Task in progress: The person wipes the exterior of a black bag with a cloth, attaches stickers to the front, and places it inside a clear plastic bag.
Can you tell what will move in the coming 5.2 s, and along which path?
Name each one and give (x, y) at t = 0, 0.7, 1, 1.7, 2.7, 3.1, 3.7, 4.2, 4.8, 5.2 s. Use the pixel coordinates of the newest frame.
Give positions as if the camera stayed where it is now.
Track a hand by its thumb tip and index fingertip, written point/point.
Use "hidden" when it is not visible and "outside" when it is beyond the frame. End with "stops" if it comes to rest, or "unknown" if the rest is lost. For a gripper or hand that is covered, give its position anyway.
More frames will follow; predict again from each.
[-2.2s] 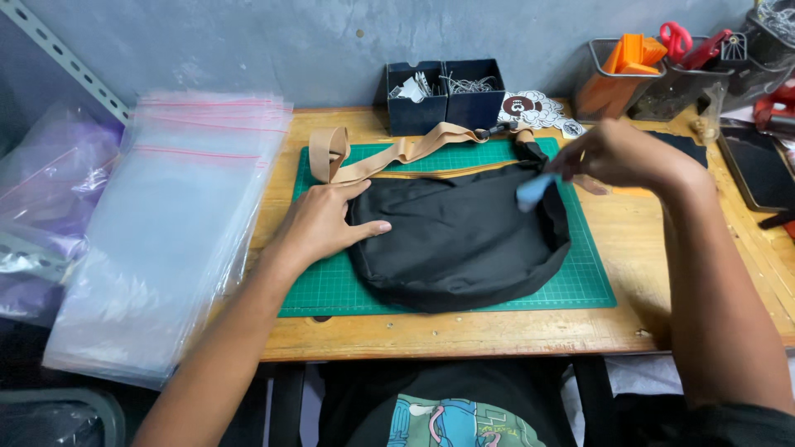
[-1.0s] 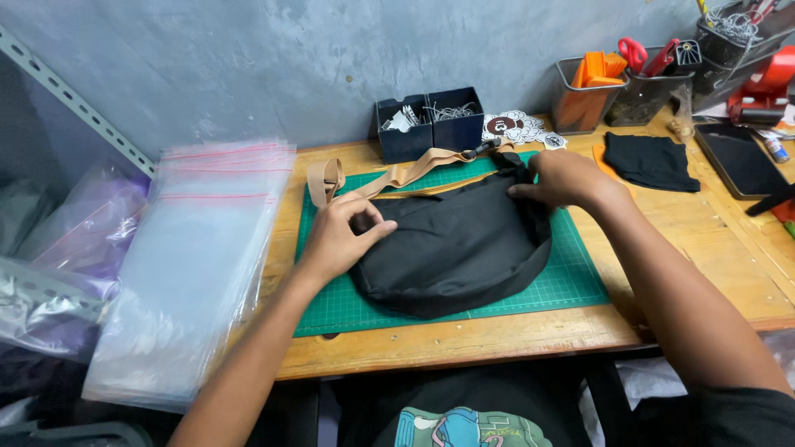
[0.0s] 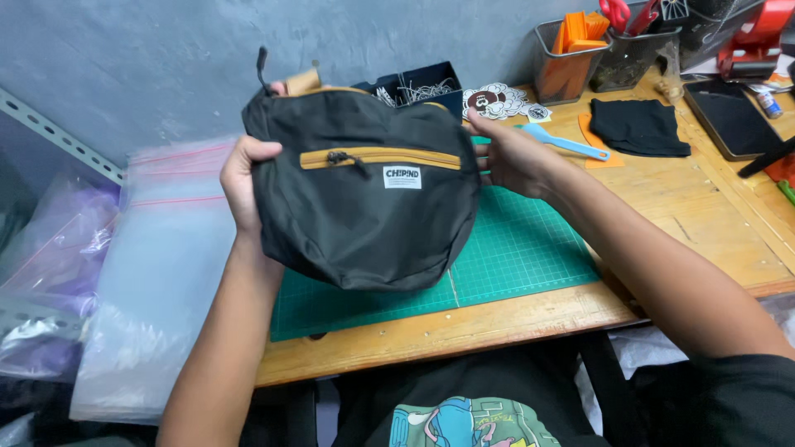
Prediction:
black bag with tan strap: (364, 189) (389, 194) (410, 234) (434, 279) (414, 250) (407, 256) (405, 261) (399, 261) stops
left hand: (269, 144)/(281, 87) (283, 150)/(286, 127) (291, 159)/(299, 199) (325, 205)/(314, 212) (291, 184)/(284, 173) (341, 185)/(329, 148) (458, 168)/(456, 162) (445, 157)/(445, 166) (448, 162)/(444, 159) (438, 168)/(450, 161)
right hand: (474, 105)/(459, 132) (491, 115)/(488, 83) (499, 139)/(497, 133) (420, 203)/(425, 202) (407, 163)/(420, 166) (458, 153)/(462, 153) (453, 145)/(453, 147) (410, 91)/(412, 91) (406, 101)/(415, 106) (427, 47)/(430, 56)

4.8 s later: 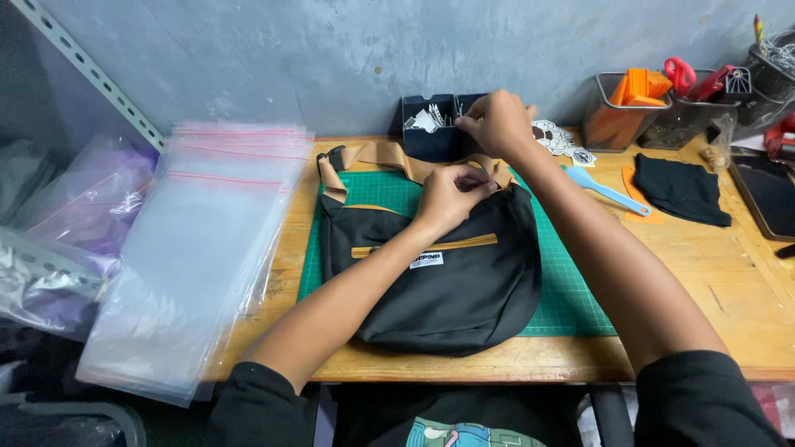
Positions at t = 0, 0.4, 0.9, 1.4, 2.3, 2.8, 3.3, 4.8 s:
small metal safety pin: hidden (502, 73) (503, 182) (504, 187) (503, 187) (502, 187) (500, 190) (513, 177)
left hand: (496, 185)/(492, 182) (485, 190)/(499, 185) (491, 192)/(502, 181) (493, 190)/(493, 191) (498, 183)/(496, 181) (496, 185)/(498, 180) (493, 192)/(498, 171) (514, 187)/(516, 179)
right hand: (461, 119)/(468, 125) (506, 72)/(506, 81) (509, 181)/(509, 178) (514, 191)/(513, 186) (512, 194)/(513, 189) (510, 191)/(512, 189) (508, 194)/(510, 192) (516, 170)/(517, 169)

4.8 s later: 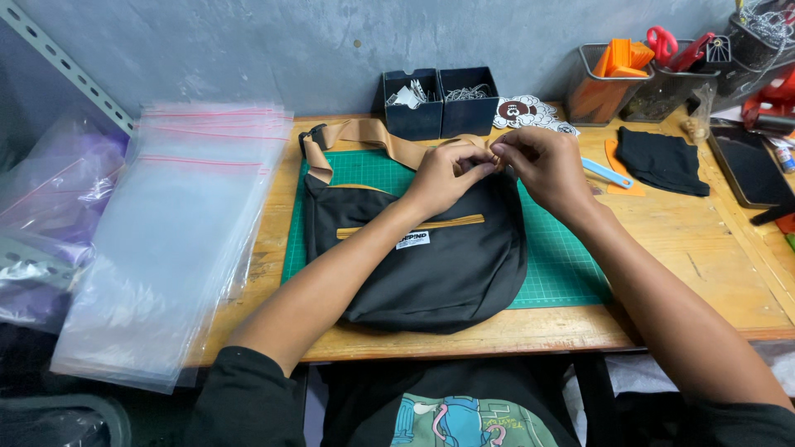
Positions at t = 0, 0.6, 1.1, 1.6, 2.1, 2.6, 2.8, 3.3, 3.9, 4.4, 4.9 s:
skull-and-crossbones sticker tag: (513, 110) (513, 110) (513, 110) (505, 112) (513, 91) (522, 137) (518, 178) (502, 179) (501, 181) (502, 180) (492, 183)
small metal safety pin: (494, 155) (492, 157) (487, 146) (483, 145) (482, 143) (485, 145) (488, 149) (495, 154) (498, 155) (497, 155) (486, 151)
left hand: (496, 165)/(497, 157) (496, 166)/(497, 161) (488, 153)/(488, 152) (482, 150)/(482, 150) (481, 151)/(480, 152) (483, 151)/(486, 147) (486, 152)/(489, 148) (491, 160)/(497, 155) (490, 161)/(494, 157) (486, 164)/(494, 158) (481, 151)/(483, 141)
right hand: (497, 148)/(499, 147) (496, 152)/(494, 150) (520, 125)/(516, 119) (499, 130)/(503, 116) (529, 89)/(528, 93) (535, 133)/(540, 118) (515, 154)/(510, 143) (506, 161)/(504, 133) (504, 164)/(502, 135) (505, 161)/(506, 149) (497, 164)/(501, 158)

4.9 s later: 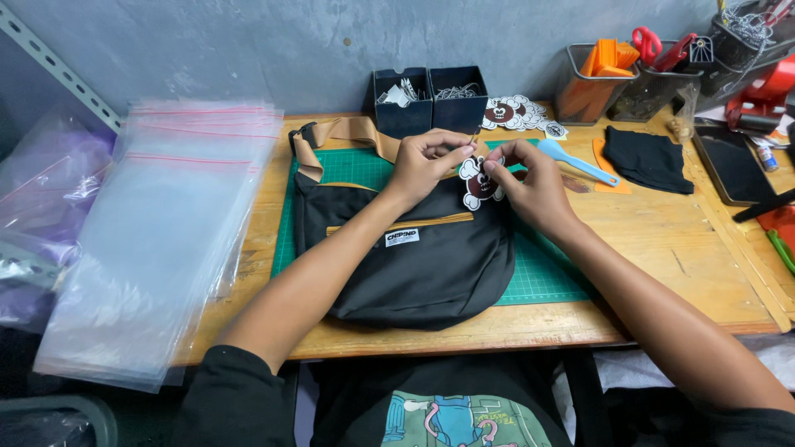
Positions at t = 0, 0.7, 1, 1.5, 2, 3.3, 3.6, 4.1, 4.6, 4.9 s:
left hand: (471, 151)/(473, 141) (480, 163)/(485, 152) (479, 162)/(483, 154) (484, 167)/(485, 163) (487, 160)/(488, 164) (485, 166)/(483, 156) (475, 161)/(475, 160) (475, 154)/(474, 145) (479, 165)/(484, 152) (478, 167)/(487, 155)
right hand: (487, 164)/(491, 158) (495, 151)/(499, 147) (497, 158)/(496, 138) (492, 156)/(489, 150) (492, 155)/(486, 150) (485, 155)/(486, 152) (480, 162)/(483, 158) (482, 169)/(487, 166) (492, 163)/(494, 161) (493, 161)/(496, 165)

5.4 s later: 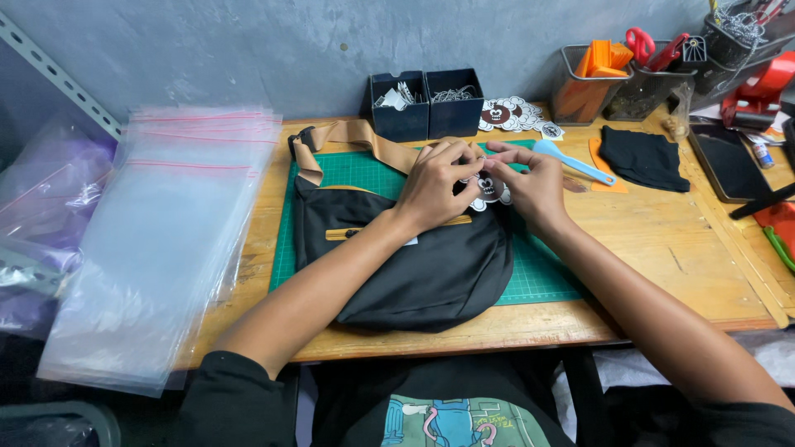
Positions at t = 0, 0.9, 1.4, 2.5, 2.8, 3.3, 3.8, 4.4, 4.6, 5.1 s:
skull-and-crossbones sticker tag: (488, 186) (480, 194) (484, 194) (493, 196) (494, 188) (487, 213) (457, 211) stops
small metal safety pin: hidden hidden hidden hidden (489, 150) (478, 187) (463, 184) stops
left hand: (475, 180)/(489, 168) (469, 167)/(463, 167) (473, 158)/(472, 157) (481, 168)/(478, 170) (481, 163)/(476, 168) (447, 187)/(445, 184) (358, 136)/(361, 128) (241, 130)/(234, 123) (211, 120)/(211, 118) (218, 133)/(246, 124)
right hand: (486, 163)/(485, 162) (478, 166)/(477, 166) (479, 157)/(481, 160) (488, 152)/(491, 154) (495, 145)/(494, 145) (487, 185)/(483, 170) (486, 169)/(485, 156) (492, 144)/(488, 138) (491, 141)/(480, 139) (494, 130)/(493, 128)

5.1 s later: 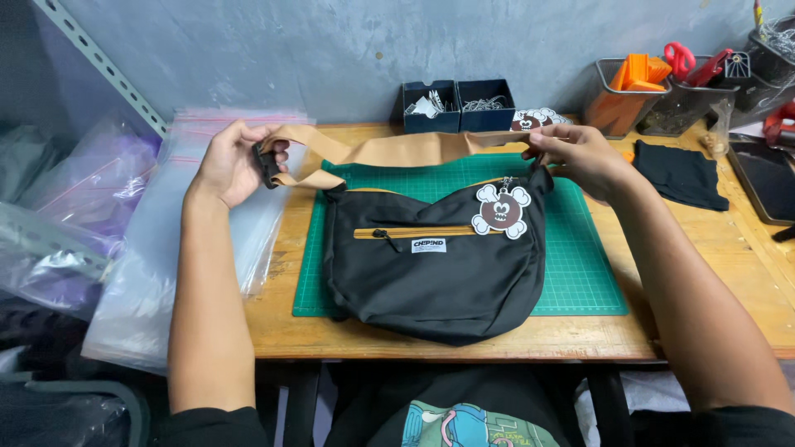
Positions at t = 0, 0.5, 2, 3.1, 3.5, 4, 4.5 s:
left hand: (265, 134)/(290, 127) (294, 148)/(302, 134) (270, 141)/(268, 136) (235, 113)/(236, 117) (244, 123)/(239, 124) (337, 155)/(338, 132) (410, 188)/(413, 177)
right hand: (530, 141)/(528, 139) (554, 158)/(554, 122) (519, 158)/(525, 159) (557, 136)/(535, 122) (524, 188)/(522, 186) (473, 192)/(474, 176) (471, 197)/(477, 192)

